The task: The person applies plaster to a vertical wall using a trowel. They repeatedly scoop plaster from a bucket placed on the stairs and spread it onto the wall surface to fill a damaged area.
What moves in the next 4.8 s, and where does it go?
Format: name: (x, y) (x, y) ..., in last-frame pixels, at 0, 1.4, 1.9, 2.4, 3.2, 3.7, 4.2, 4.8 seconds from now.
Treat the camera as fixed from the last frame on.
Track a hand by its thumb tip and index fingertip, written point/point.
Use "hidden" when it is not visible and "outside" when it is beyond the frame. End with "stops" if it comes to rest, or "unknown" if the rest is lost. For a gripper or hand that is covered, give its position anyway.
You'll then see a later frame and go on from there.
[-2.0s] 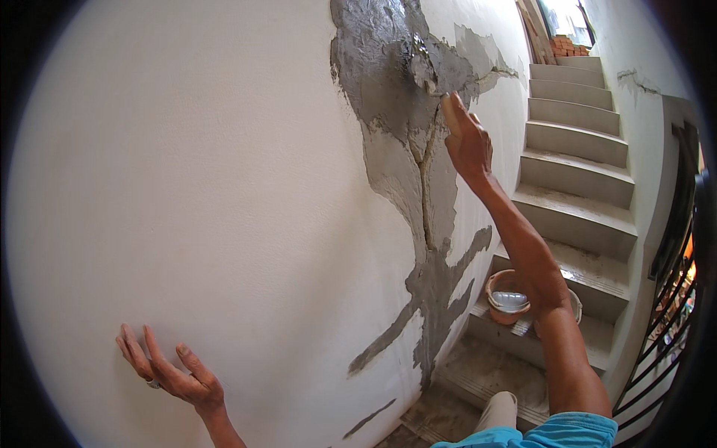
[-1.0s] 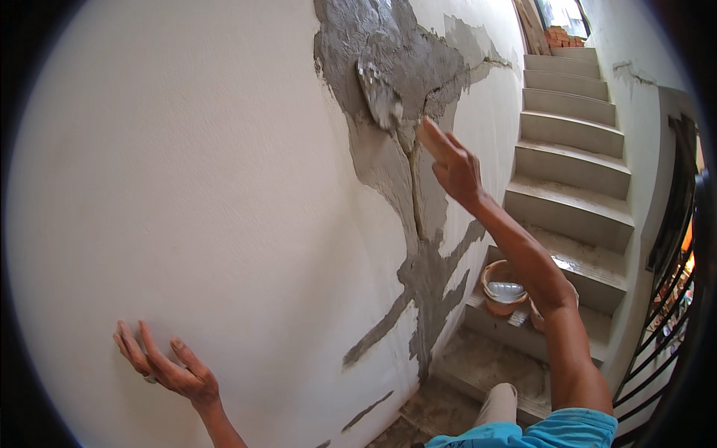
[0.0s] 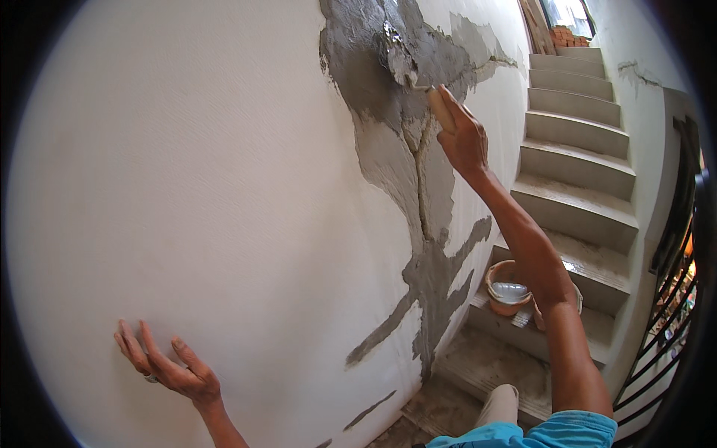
pointed metal trowel with wooden handle: (412, 78) (401, 13) (379, 1) (376, 45) (384, 25) (381, 35) (386, 73) (412, 159)
right hand: (448, 130)/(443, 85) (428, 47)/(420, 12) (411, 48)/(405, 5) (430, 91)/(413, 45) (436, 72)/(417, 26) (443, 70)/(412, 27) (455, 107)/(421, 63) (471, 190)/(448, 149)

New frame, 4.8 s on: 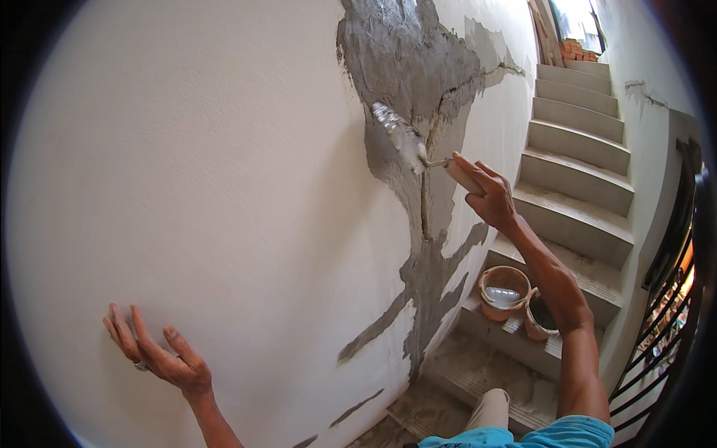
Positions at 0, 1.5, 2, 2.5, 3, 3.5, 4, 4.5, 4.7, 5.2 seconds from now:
pointed metal trowel with wooden handle: (419, 157) (407, 151) (422, 114) (424, 129) (412, 165) (416, 189) (415, 207) (545, 302) (561, 314) (558, 313)
right hand: (474, 193)/(455, 151) (438, 210)/(431, 165) (449, 172)/(450, 125) (456, 190)/(456, 141) (454, 217)/(448, 174) (456, 233)/(447, 195) (462, 247)/(447, 214) (545, 347)/(544, 327) (565, 347)/(564, 335) (575, 315)/(574, 313)

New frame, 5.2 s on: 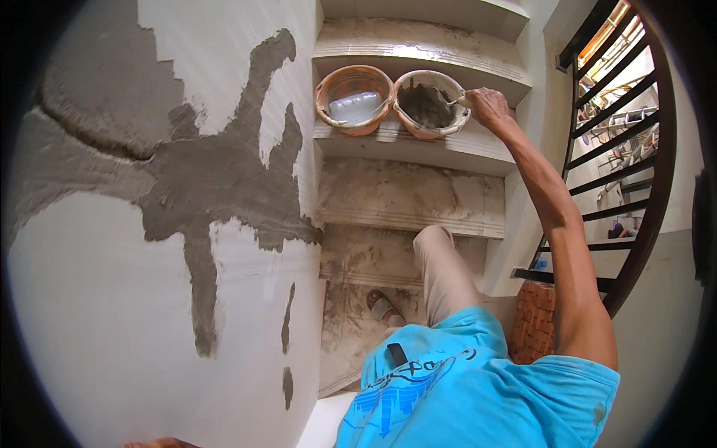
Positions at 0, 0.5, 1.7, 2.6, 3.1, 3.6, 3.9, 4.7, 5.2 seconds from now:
pointed metal trowel with wooden handle: (447, 104) (432, 108) (419, 106) (437, 102) (413, 121) (364, 159) (288, 171) (59, 142) (56, 157)
right hand: (474, 104)/(471, 100) (452, 103)/(453, 105) (431, 115)/(439, 120) (456, 130)/(450, 127) (444, 164)/(431, 159) (404, 221)/(385, 194) (367, 254)/(321, 213) (156, 249)/(117, 153) (154, 195)/(87, 142)

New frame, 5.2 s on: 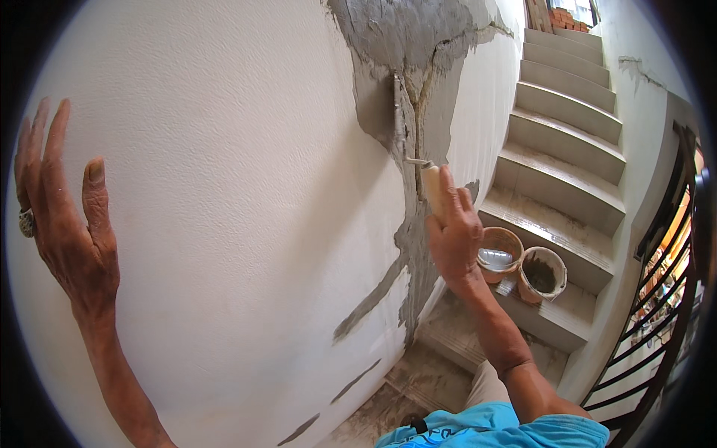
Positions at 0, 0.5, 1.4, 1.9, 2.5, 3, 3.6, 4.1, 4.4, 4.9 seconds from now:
pointed metal trowel with wooden handle: (408, 148) (401, 175) (414, 138) (395, 164) (394, 138) (395, 142) (399, 122) (430, 150) (417, 135) (420, 152)
right hand: (438, 218)/(447, 169) (440, 248)/(444, 199) (438, 218)/(449, 162) (437, 229)/(439, 180) (444, 208)/(442, 156) (439, 205)/(431, 165) (453, 181)/(443, 139) (461, 215)/(463, 165) (445, 199)/(450, 152) (454, 216)/(455, 169)

